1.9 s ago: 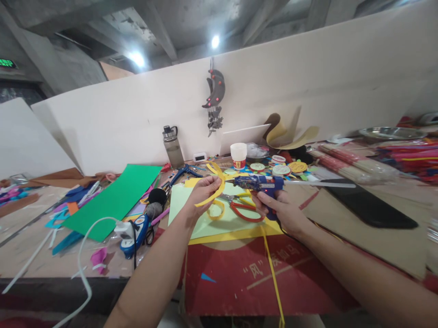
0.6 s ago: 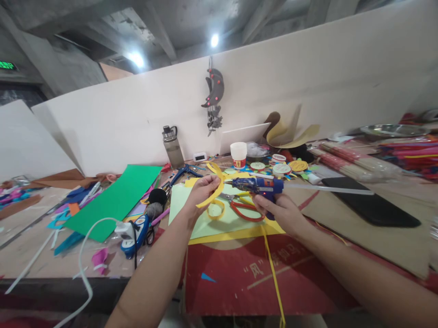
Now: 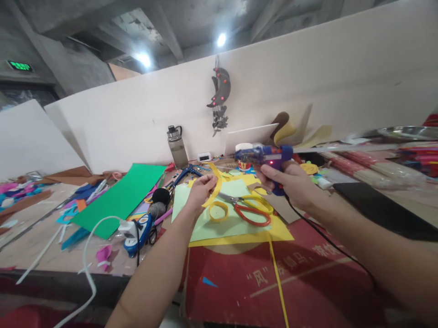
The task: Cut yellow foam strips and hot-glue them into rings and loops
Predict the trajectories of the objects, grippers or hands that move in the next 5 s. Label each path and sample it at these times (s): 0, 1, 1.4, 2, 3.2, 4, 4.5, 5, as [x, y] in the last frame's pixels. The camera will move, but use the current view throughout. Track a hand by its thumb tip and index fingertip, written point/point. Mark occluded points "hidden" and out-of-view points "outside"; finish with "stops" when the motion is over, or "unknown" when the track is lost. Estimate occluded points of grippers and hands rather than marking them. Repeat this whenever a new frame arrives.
blue hot glue gun: [269, 157] [263, 180] [263, 181] [267, 177] [263, 181] [278, 169] [304, 191] [282, 203]
right hand: [260, 168]/[265, 180] [255, 189]/[262, 202] [255, 188]/[261, 200] [258, 185]/[263, 196] [256, 188]/[259, 199] [268, 172]/[271, 181] [302, 199]/[295, 188] [286, 210]/[283, 199]

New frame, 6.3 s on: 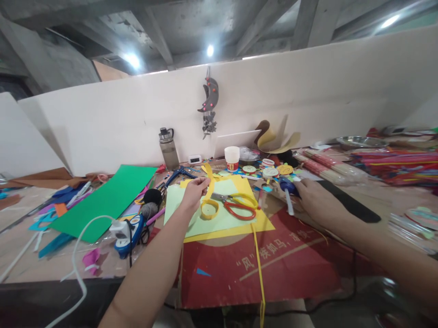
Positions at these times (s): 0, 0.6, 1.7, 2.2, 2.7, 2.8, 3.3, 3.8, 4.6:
blue hot glue gun: [287, 187] [280, 198] [290, 201] stops
yellow foam strip: [211, 184] [212, 185] [210, 175] [210, 176] [202, 173] [202, 173] [209, 174] [210, 182] [218, 178]
yellow foam strip: [243, 194] [243, 194] [230, 185] [232, 177] [235, 182] [237, 180] [227, 200] [227, 187] [228, 192]
left hand: [212, 179]/[209, 184] [211, 179]/[210, 183] [213, 179]/[216, 182] [213, 179]/[214, 181] [209, 175]/[209, 174] [209, 175]/[210, 175] [211, 176]/[209, 178] [215, 182]/[211, 179] [220, 183]/[220, 181]
right hand: [288, 197]/[289, 192] [269, 185]/[269, 186] [228, 187]/[224, 184] [228, 181]/[227, 179] [228, 186]/[228, 184] [230, 184]/[230, 182] [228, 199]/[217, 201] [229, 182]/[223, 187] [225, 186]/[224, 192]

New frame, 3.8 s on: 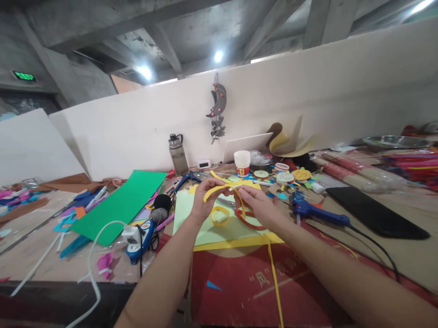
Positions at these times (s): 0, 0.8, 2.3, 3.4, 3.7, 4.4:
yellow foam strip: [220, 188] [229, 184] [226, 186] [223, 183] stops
left hand: [225, 188]/[222, 184] [231, 189]/[231, 187] [223, 184]/[220, 185] [228, 184]/[228, 187] [228, 187]/[226, 190] [225, 184]/[222, 190]
right hand: [241, 188]/[234, 193] [236, 193]/[235, 198] [235, 195]/[233, 190] [239, 189]/[236, 198] [237, 190]/[235, 194] [235, 195]/[240, 191]

